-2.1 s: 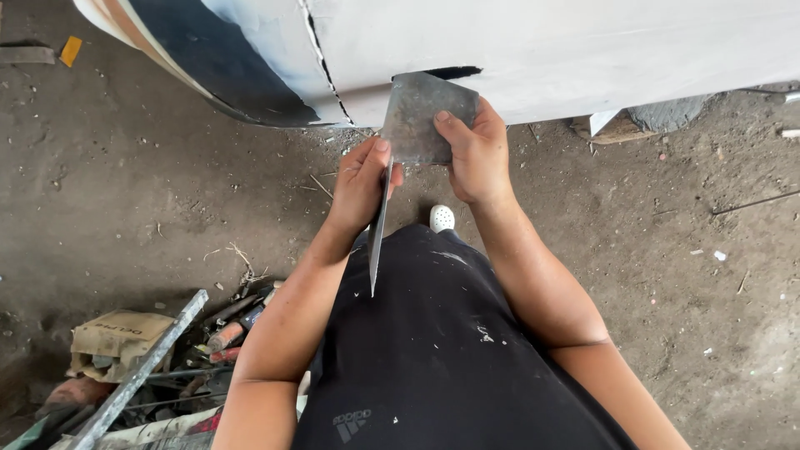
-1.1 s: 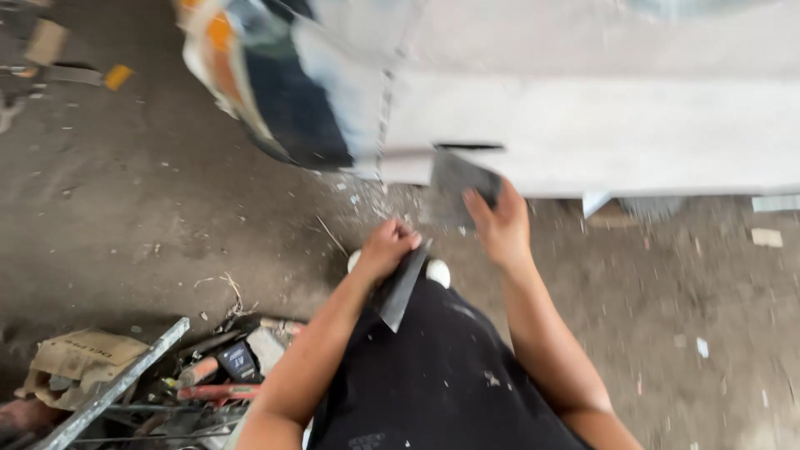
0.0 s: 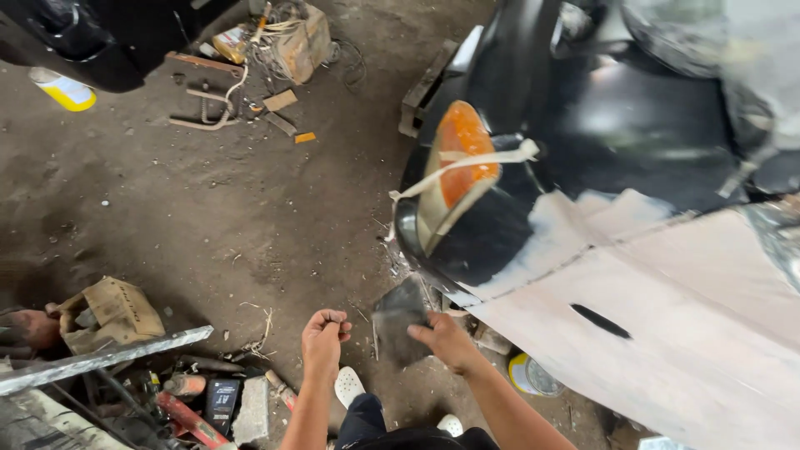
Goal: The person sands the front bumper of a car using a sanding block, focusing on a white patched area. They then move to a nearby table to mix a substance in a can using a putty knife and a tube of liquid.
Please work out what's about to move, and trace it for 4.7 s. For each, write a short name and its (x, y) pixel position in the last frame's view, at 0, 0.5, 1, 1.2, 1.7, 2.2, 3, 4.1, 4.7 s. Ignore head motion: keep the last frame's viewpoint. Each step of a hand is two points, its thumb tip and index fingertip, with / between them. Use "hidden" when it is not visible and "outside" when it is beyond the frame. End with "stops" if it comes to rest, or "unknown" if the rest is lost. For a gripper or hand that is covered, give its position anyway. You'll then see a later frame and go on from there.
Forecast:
squarish metal putty spreader: (400, 335) (270, 245) (239, 157) (290, 91) (307, 69) (285, 19) (306, 86) (266, 189) (323, 230)
tapered metal putty spreader: (402, 297) (302, 217) (265, 136) (313, 66) (308, 38) outside (329, 73) (259, 161) (313, 160)
left hand: (338, 321)/(341, 316) (306, 272)/(314, 258) (284, 184)/(264, 139) (259, 139)/(253, 124) (283, 30)/(323, 49) (285, 2)/(307, 2) (309, 68)/(332, 78) (255, 153)/(274, 166) (313, 153)/(318, 161)
right hand: (410, 332)/(403, 328) (306, 246)/(294, 246) (266, 156)/(263, 158) (309, 90)/(303, 92) (323, 60)/(317, 63) (280, 23)/(291, 9) (294, 90)/(313, 85) (266, 202)/(285, 213) (325, 235)/(339, 248)

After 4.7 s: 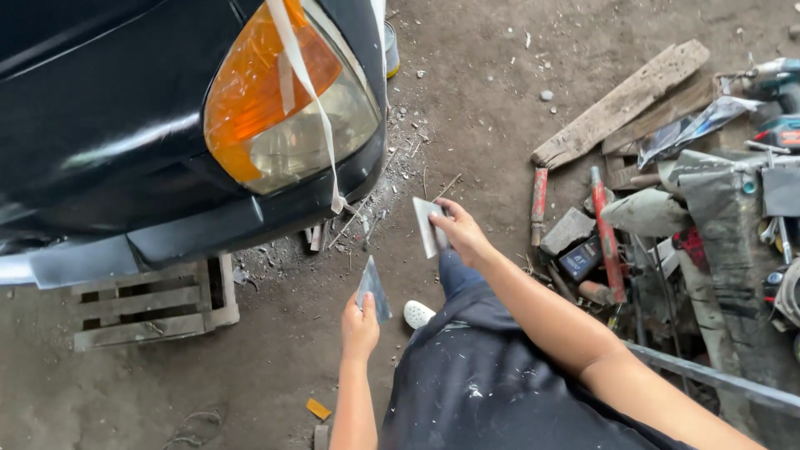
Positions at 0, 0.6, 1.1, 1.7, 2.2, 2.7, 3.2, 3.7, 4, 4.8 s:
squarish metal putty spreader: (430, 226) (388, 31) (368, 14) (370, 12) outside (386, 26) outside outside outside (452, 39)
tapered metal putty spreader: (372, 290) (389, 140) (390, 111) (387, 116) (390, 117) (399, 108) (427, 91) (412, 94) (408, 93) (365, 121)
left hand: (367, 292)/(368, 287) (386, 146)/(383, 139) (387, 122)/(384, 118) (382, 128)/(381, 122) (385, 127)/(386, 121) (398, 115)/(396, 109) (425, 99)/(424, 89) (413, 104)/(411, 97) (408, 100)/(406, 91) (348, 125)/(360, 114)
right hand: (434, 216)/(433, 201) (389, 4)/(392, 8) outside/(380, 6) outside/(380, 2) outside (380, 10)/(398, 6) outside outside outside (471, 48)/(464, 8)

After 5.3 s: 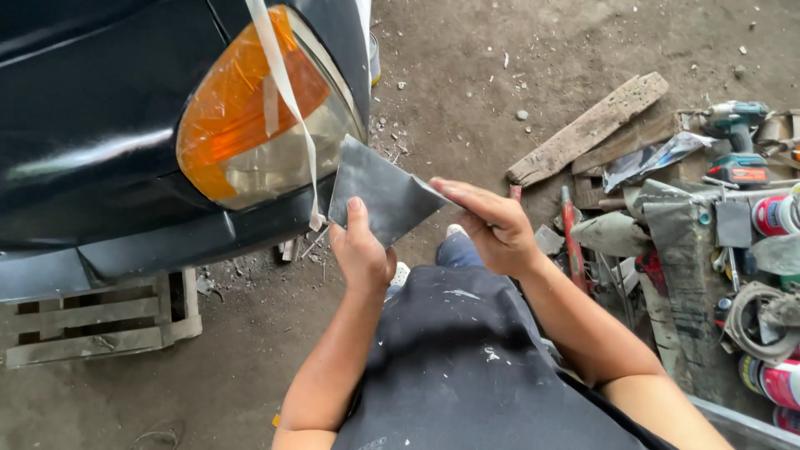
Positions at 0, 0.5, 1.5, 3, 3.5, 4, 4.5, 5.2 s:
squarish metal putty spreader: (448, 198) (473, 204) (551, 195) (592, 127) (494, 37) (452, 5) outside (447, 1)
tapered metal putty spreader: (379, 194) (417, 188) (540, 204) (591, 152) (488, 53) (450, 23) (449, 5) (451, 7)
left hand: (353, 203)/(356, 186) (405, 204)/(405, 189) (517, 167)/(523, 172) (590, 134)/(526, 98) (514, 2)/outside outside outside outside/(380, 0)
right hand: (456, 215)/(443, 193) (491, 227)/(472, 205) (577, 203)/(570, 193) (606, 144)/(595, 125) outside outside outside outside

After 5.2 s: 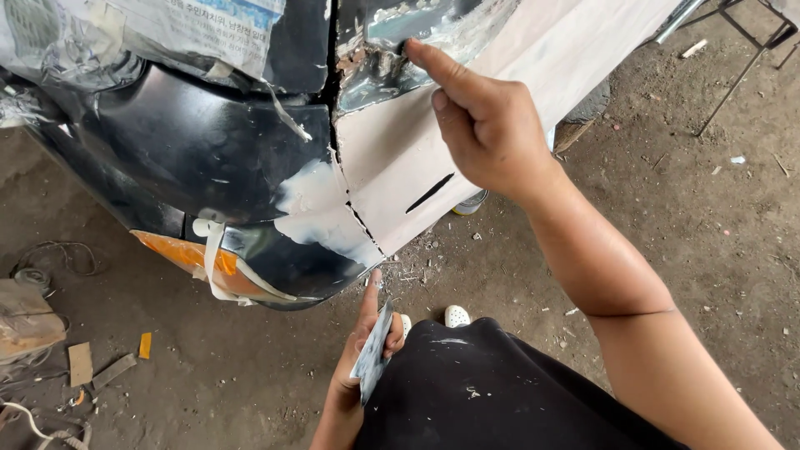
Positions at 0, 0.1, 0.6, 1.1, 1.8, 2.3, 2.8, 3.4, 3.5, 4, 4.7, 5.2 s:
squarish metal putty spreader: (375, 350) (375, 349) (358, 358) (363, 348) (367, 346) (372, 347) (377, 347) (441, 370) (435, 376) (414, 347) outside outside
tapered metal putty spreader: (370, 359) (370, 358) (352, 366) (359, 358) (362, 355) (367, 356) (373, 359) (423, 376) (416, 381) (399, 359) outside outside
left hand: (357, 340)/(374, 269) (358, 337)/(375, 269) (353, 339)/(364, 281) (341, 345)/(368, 273) (351, 336)/(372, 273) (358, 336)/(381, 275) (365, 338)/(386, 275) (462, 366)/(510, 307) (448, 373)/(517, 332) (453, 344)/(490, 341) outside (357, 448)/(361, 436)
right hand: (438, 93)/(422, 50) (450, 89)/(424, 48) (455, 97)/(419, 57) (474, 82)/(433, 55) (473, 84)/(424, 51) (493, 86)/(456, 48) (501, 92)/(471, 44) (513, 301)/(512, 233) (533, 306)/(534, 252) (474, 437)/(451, 439) outside/(511, 441) outside

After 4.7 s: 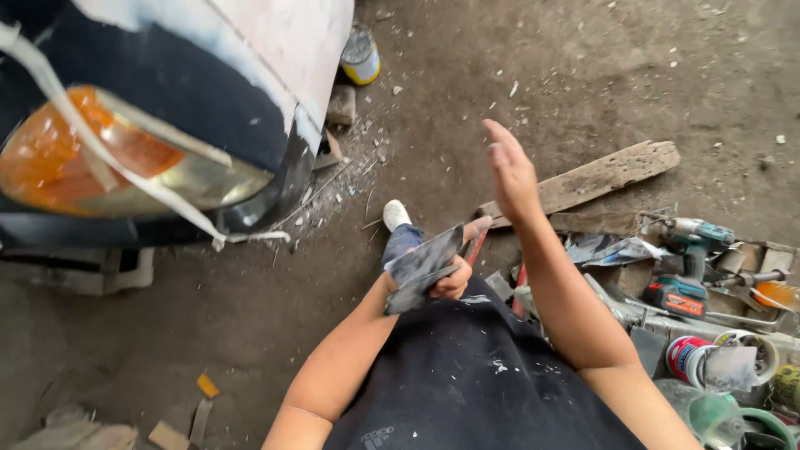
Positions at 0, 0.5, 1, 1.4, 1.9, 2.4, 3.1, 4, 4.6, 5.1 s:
squarish metal putty spreader: (422, 278) (396, 263) (289, 293) (292, 302) (309, 331) (309, 321) (320, 352) (317, 400) (399, 330) (411, 266)
tapered metal putty spreader: (422, 259) (488, 236) (297, 331) (296, 337) (322, 344) (297, 368) (371, 355) (352, 394) (354, 351) (362, 275)
left hand: (458, 254)/(488, 224) (381, 239)/(380, 235) (258, 299)/(289, 260) (279, 310)/(303, 281) (303, 317)/(311, 296) (282, 320)/(317, 299) (310, 363)/(322, 342) (323, 383)/(329, 376) (329, 310)/(337, 298) outside/(366, 401)
right hand: (494, 147)/(488, 124) (499, 245)/(501, 212) (298, 340)/(290, 314) (292, 341)/(292, 314) (320, 360)/(322, 329) (306, 367)/(314, 339) (382, 353)/(389, 335) (339, 389)/(344, 374) (414, 345)/(386, 328) (411, 283)/(394, 312)

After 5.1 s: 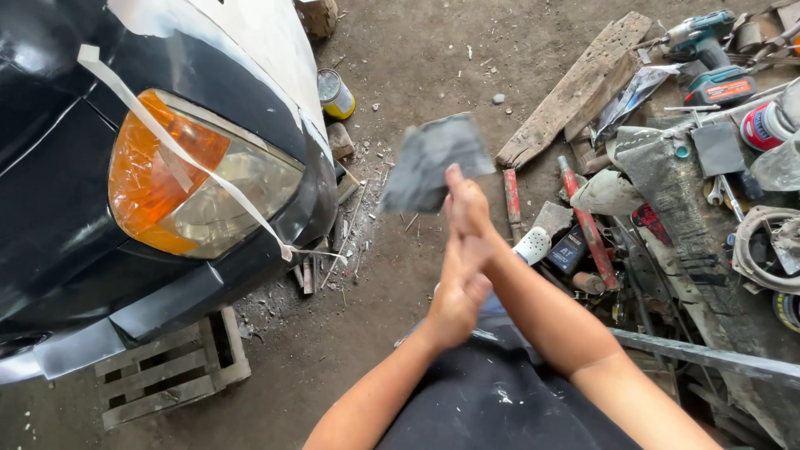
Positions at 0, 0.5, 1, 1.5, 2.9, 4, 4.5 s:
squarish metal putty spreader: (448, 153) (458, 179) (431, 166) (448, 163) (411, 179) (418, 228) (393, 261)
tapered metal putty spreader: (411, 185) (418, 218) (375, 194) (412, 192) (379, 207) (376, 214) (380, 207)
left hand: (484, 278)/(456, 210) (387, 203)/(367, 175) (425, 204)/(440, 199) (478, 235)/(462, 185) (442, 234)/(435, 185) (351, 228)/(377, 177) (352, 227)/(374, 172)
right hand: (455, 169)/(455, 202) (458, 199)/(447, 211) (437, 188)/(427, 210) (442, 193)/(435, 180) (417, 198)/(405, 193) (413, 233)/(412, 194) (393, 279)/(374, 233)

